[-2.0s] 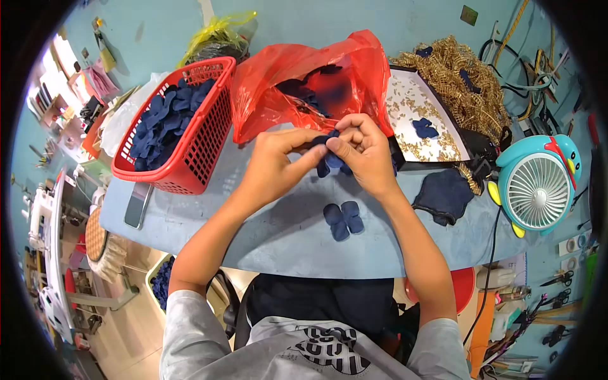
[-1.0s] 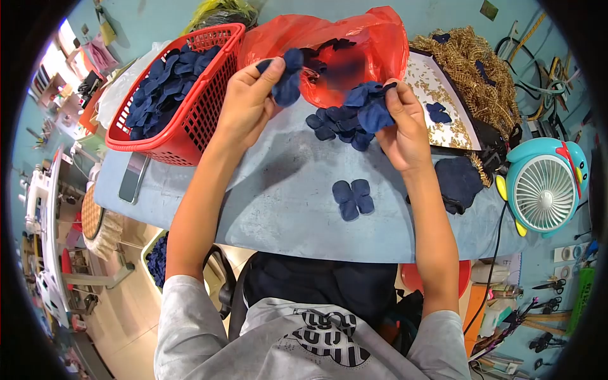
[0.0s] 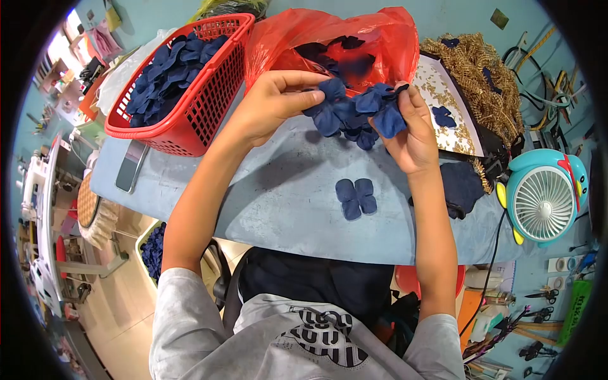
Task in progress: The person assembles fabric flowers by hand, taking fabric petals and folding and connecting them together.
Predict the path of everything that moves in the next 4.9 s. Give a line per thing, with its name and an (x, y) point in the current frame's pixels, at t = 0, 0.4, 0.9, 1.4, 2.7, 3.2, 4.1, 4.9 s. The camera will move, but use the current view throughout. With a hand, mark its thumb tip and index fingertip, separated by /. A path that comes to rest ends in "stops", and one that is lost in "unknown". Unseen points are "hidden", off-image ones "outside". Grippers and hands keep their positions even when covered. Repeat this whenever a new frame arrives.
bunch of navy fabric petals: (383, 108) (378, 111) (346, 127) (339, 116) (359, 122) (346, 121) (359, 116) (347, 125)
navy fabric petal: (329, 106) (327, 119) hidden hidden hidden hidden hidden hidden
left hand: (322, 94)/(327, 83) (327, 112)/(326, 97) (304, 79)/(303, 68) outside (342, 121)/(354, 101) (337, 109)/(339, 101) (359, 124)/(367, 99) (258, 30)/(263, 16)
right hand: (404, 95)/(396, 83) (396, 97)/(387, 86) (357, 110)/(358, 97) (357, 114)/(355, 97) (364, 118)/(359, 99) (359, 121)/(353, 96) (368, 108)/(371, 96) (355, 127)/(359, 113)

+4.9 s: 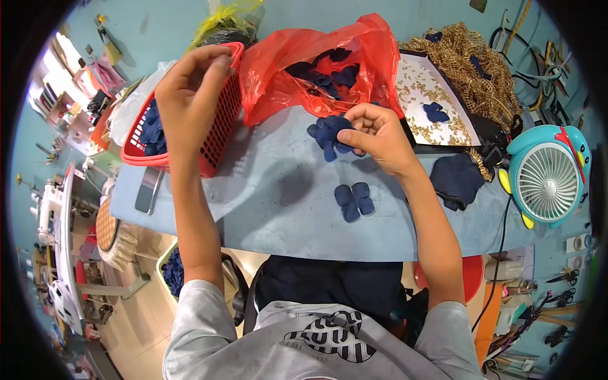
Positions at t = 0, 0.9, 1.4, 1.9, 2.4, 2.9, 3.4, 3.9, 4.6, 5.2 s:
red plastic basket: (195, 119) (195, 119) (195, 119) (195, 119) (195, 119) (195, 119) (195, 119) (195, 119) (180, 128) (189, 126)
bunch of navy fabric petals: (332, 136) (339, 131) (345, 140) (320, 156) (299, 184) (307, 166) (321, 141) (205, 157) hidden hidden
navy fabric petal: hidden hidden hidden hidden (282, 148) (304, 147) (171, 156) (170, 147) hidden hidden
left hand: (239, 67)/(242, 54) (278, 53)/(272, 29) (341, 129)/(346, 109) (154, 117)/(145, 95) (277, 162)/(275, 135) (304, 152)/(302, 149) (157, 139)/(160, 135) (161, 144)/(158, 136) (170, 159)/(168, 160) (248, 162)/(249, 164)
right hand: (338, 136)/(342, 123) (346, 123)/(341, 109) (351, 120)/(348, 111) (329, 152)/(324, 138) (299, 170)/(294, 150) (317, 155)/(316, 145) (336, 124)/(334, 118) (206, 136)/(205, 122) (165, 157)/(183, 151) (357, 194)/(360, 182)

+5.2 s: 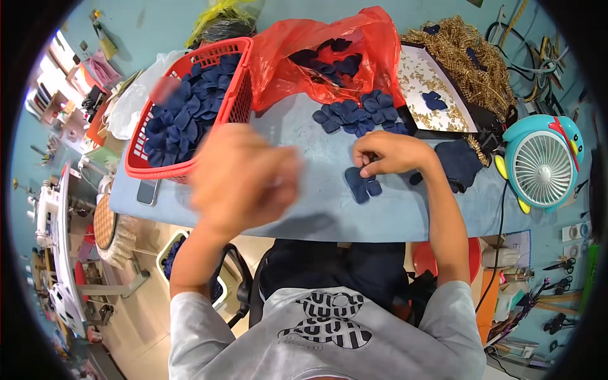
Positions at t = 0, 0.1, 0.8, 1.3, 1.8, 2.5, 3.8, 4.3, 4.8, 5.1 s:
navy four-lobed fabric petal stack: (362, 184) (361, 181) (346, 127) (342, 132) (345, 121) (346, 119) (353, 132) (348, 117) (345, 111) (345, 112)
left hand: (276, 136)/(277, 138) (345, 134)/(343, 130) (333, 136)/(347, 133) (325, 120)/(338, 122) (347, 131)/(347, 112) (331, 112)/(332, 106) (354, 137)/(354, 112) (336, 130)/(342, 115) (337, 117)/(337, 113) (334, 117)/(332, 107)
right hand: (364, 176)/(366, 165) (364, 170)/(365, 161) (358, 115)/(348, 116) (351, 133)/(350, 134) (353, 116)/(354, 124) (351, 120)/(363, 134) (356, 112)/(351, 130) (355, 112)/(340, 119) (353, 118)/(343, 117) (352, 122)/(344, 122)

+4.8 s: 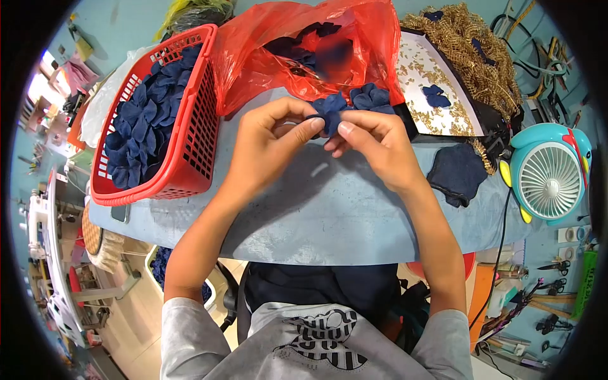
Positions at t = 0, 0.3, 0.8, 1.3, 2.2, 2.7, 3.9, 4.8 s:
navy four-lobed fabric petal stack: (329, 116) (328, 117) (322, 122) (335, 120) (326, 123) (341, 139) (201, 82) hidden
left hand: (317, 126)/(317, 120) (314, 125)/(310, 113) (194, 102)/(171, 87) (320, 107)/(320, 92) (103, 86)/(92, 74) (354, 142)/(355, 119) (151, 53)/(156, 43) (129, 64)/(111, 36)
right hand: (339, 127)/(326, 124) (337, 131)/(328, 130) (341, 125)/(335, 128) (346, 118)/(341, 128) (349, 127)/(340, 130) (351, 119)/(351, 137) (350, 133)/(327, 126) (340, 132)/(330, 128)

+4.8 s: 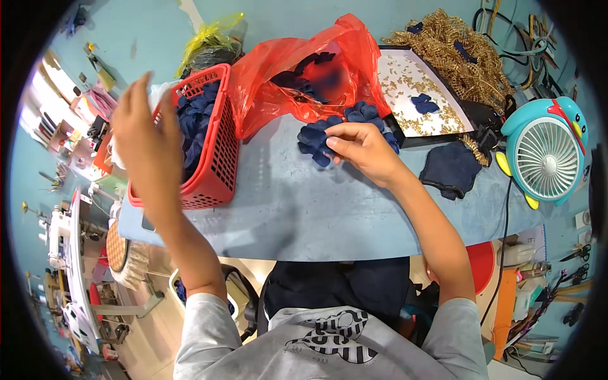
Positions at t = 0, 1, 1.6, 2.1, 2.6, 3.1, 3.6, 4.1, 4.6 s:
small stack of navy fabric petals: (318, 142) (335, 129) (328, 134) (342, 126) (330, 127) (326, 134) (322, 136) (333, 126) (334, 135)
left hand: (175, 96)/(159, 75) (319, 130)/(318, 103) (334, 140)/(327, 115) (333, 149)/(333, 126) (322, 136)/(324, 128) (319, 135)/(318, 131) (318, 137)/(316, 134) (326, 137)/(325, 131) (323, 141)/(333, 122)
right hand: (330, 141)/(324, 140) (336, 129)/(336, 135) (336, 127)/(335, 141) (343, 117)/(332, 137) (334, 125)/(322, 140) (333, 132)/(329, 145) (331, 141)/(326, 143) (338, 134)/(335, 127) (335, 134)/(329, 129)

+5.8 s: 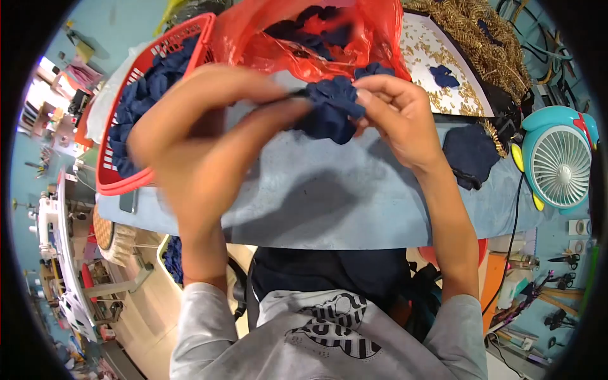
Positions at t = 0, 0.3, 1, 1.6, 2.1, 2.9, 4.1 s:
small stack of navy fabric petals: (333, 107) (315, 104) (341, 95) (330, 96) (332, 98) (356, 120) (172, 30)
navy fabric petal: (309, 109) (140, 59) hidden hidden hidden hidden hidden
left hand: (284, 110)/(281, 93) (109, 87)/(98, 78) (336, 109)/(330, 97) (73, 89)/(71, 92) (126, 72)/(109, 65) (351, 134)/(350, 119) (314, 74)/(323, 80)
right hand: (356, 100)/(345, 90) (347, 113)/(335, 107) (357, 98)/(344, 94) (358, 105)/(343, 93) (355, 94)/(345, 102) (359, 112)/(360, 125) outside

